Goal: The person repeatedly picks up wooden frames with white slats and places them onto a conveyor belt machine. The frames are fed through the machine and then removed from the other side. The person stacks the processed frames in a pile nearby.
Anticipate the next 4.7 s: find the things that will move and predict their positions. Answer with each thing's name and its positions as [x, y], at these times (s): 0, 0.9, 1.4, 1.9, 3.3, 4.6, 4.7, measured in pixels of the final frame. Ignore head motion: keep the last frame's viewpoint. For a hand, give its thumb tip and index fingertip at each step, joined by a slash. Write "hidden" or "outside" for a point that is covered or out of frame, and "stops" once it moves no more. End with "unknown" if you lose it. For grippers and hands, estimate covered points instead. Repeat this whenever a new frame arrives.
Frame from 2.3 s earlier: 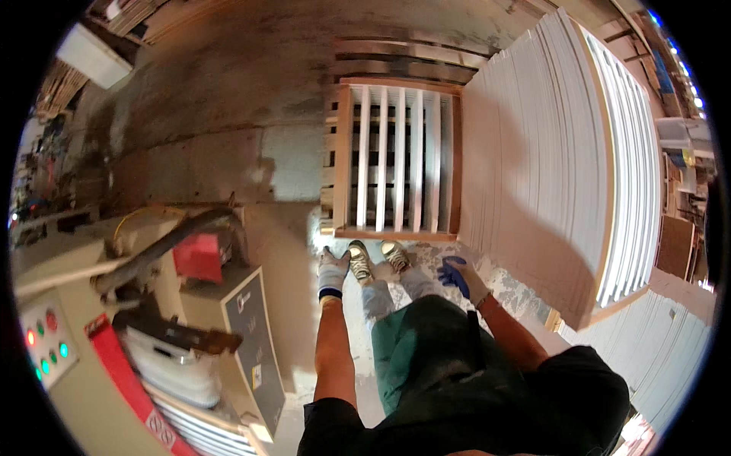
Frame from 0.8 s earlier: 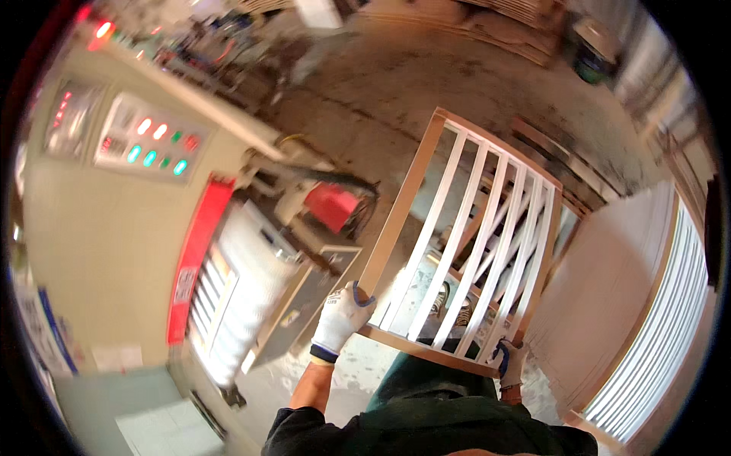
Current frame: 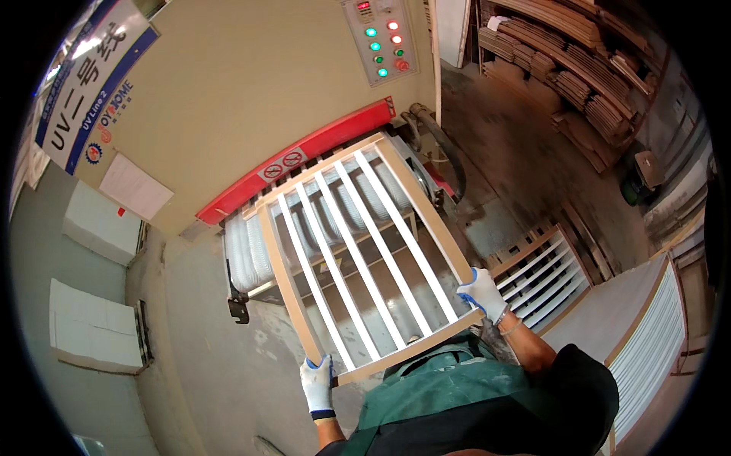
wooden frame with white slats: [359, 256] [313, 240] [303, 247] [311, 255] [317, 286] [307, 266] [305, 263]
wooden frame with white slats: [360, 259] [321, 237] [281, 185] stops
left hand: [329, 358]/[323, 359] [279, 314]/[281, 321] [274, 320]/[273, 311] [292, 345]/[287, 350] [293, 375]/[290, 379] [290, 352]/[285, 350] [289, 348]/[284, 347]
right hand: [460, 289]/[463, 281] [398, 258]/[400, 257] [407, 263]/[403, 262] [411, 288]/[413, 289] [414, 327]/[416, 325] [406, 296]/[406, 296] [402, 292]/[401, 291]

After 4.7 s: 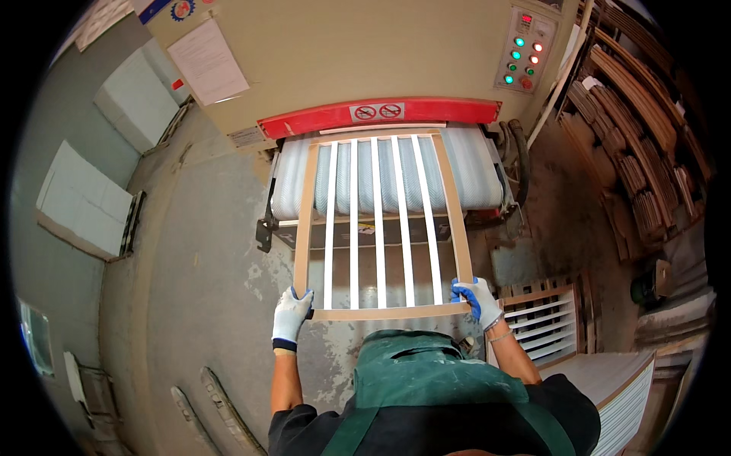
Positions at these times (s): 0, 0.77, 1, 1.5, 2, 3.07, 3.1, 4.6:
wooden frame with white slats: [379, 218] [373, 194] [453, 183] hidden hidden hidden hidden hidden
wooden frame with white slats: [537, 326] [537, 326] [537, 326] [537, 326] [534, 331] [564, 300] [564, 299] [426, 207]
wooden frame with white slats: hidden hidden hidden hidden hidden [611, 298] [613, 295] [497, 190]
left hand: [312, 296]/[304, 293] [311, 234]/[296, 225] [470, 248]/[465, 233] [490, 314]/[486, 296] [491, 305]/[489, 297] [537, 266]/[533, 255] [535, 267]/[530, 255] [345, 271]/[339, 278]
right hand: [456, 285]/[454, 284] [497, 323]/[486, 322] [503, 348]/[497, 345] [506, 369]/[499, 369] [496, 374]/[492, 377] [503, 357]/[500, 361] [504, 359]/[501, 362] [479, 276]/[484, 273]

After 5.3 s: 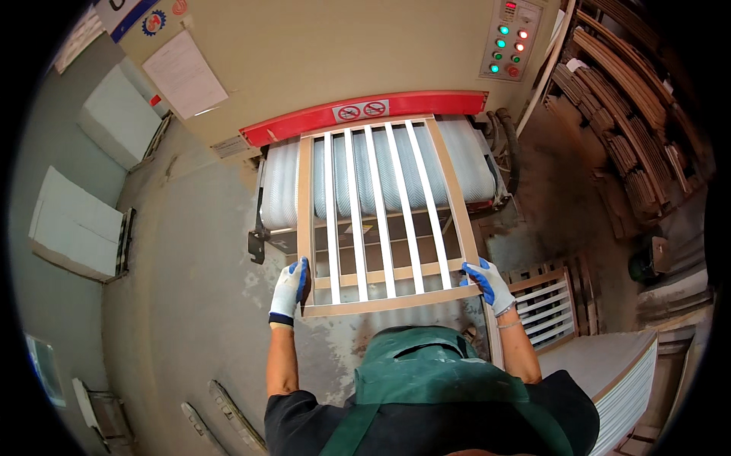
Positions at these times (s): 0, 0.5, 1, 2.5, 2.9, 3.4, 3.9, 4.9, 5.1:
wooden frame with white slats: [383, 211] [382, 213] [384, 242] [383, 263] [378, 245] [377, 226] [366, 212] [398, 157] hidden
wooden frame with white slats: [380, 194] [399, 185] [399, 185] [399, 185] [399, 185] [399, 185] hidden hidden hidden
left hand: [303, 273]/[304, 261] [300, 249]/[300, 254] [308, 321]/[296, 325] [318, 351]/[304, 354] [315, 331]/[302, 336] [312, 305]/[298, 310] [308, 279]/[302, 285] [484, 299]/[475, 287] [493, 298]/[486, 280]
right hand: [467, 265]/[463, 261] [462, 267]/[459, 265] [455, 310]/[454, 306] [458, 332]/[458, 327] [459, 312]/[461, 310] [458, 287]/[456, 284] [492, 310]/[481, 307] [523, 346]/[515, 345] [514, 355]/[507, 355]

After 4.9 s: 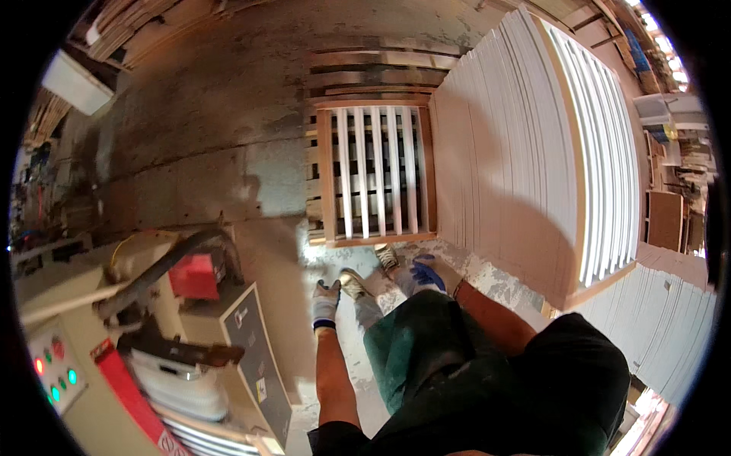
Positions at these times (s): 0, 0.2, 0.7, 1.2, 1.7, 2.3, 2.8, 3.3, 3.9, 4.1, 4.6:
wooden frame with white slats: [376, 170] [376, 170] [372, 170] [364, 164] [320, 220] [289, 425] [266, 437] [262, 446] [263, 450] [266, 454] [290, 447]
wooden frame with white slats: hidden hidden hidden [369, 146] [319, 291] outside outside outside stops
left hand: [338, 284]/[321, 282] [339, 247]/[314, 245] [330, 234]/[313, 225] [306, 211]/[295, 209] [291, 351]/[270, 351] [346, 444]/[342, 445] [323, 451]/[325, 450] outside/[335, 455] outside/[299, 455] outside/[302, 455] outside/[340, 454]
right hand: [419, 259]/[414, 263] [427, 259]/[423, 263] [412, 255]/[413, 254] [413, 227]/[418, 225] [430, 259]/[432, 242] [369, 345]/[357, 332] [312, 378]/[301, 367] [289, 401]/[284, 393] [310, 396]/[308, 387] [310, 396]/[307, 387] [351, 393]/[345, 386]

